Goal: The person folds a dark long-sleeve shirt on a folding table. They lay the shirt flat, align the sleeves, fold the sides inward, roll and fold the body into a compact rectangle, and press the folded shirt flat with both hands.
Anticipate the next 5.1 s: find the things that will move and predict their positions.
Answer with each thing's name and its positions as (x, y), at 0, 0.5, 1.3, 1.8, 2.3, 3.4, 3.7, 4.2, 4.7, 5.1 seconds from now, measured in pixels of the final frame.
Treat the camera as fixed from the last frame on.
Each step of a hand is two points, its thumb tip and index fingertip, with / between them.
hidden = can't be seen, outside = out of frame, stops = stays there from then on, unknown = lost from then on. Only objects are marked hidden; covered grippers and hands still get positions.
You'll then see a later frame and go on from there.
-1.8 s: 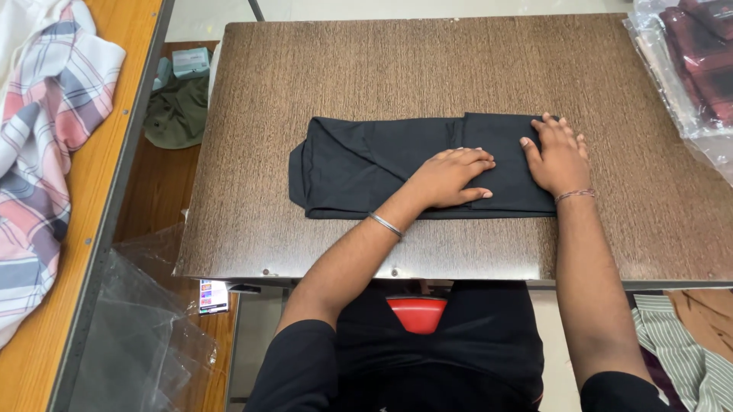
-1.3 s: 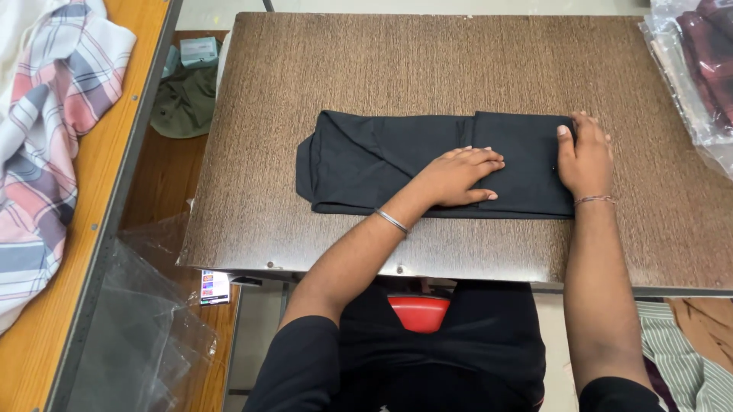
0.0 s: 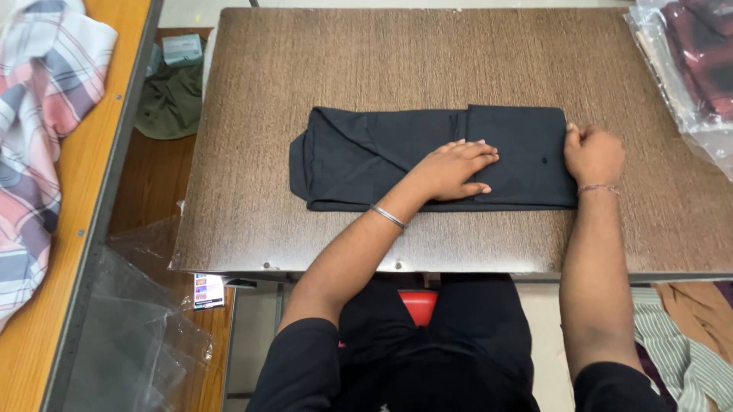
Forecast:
right hand: (571, 126)/(581, 138) (565, 128)/(575, 145) (555, 132)/(578, 135) stops

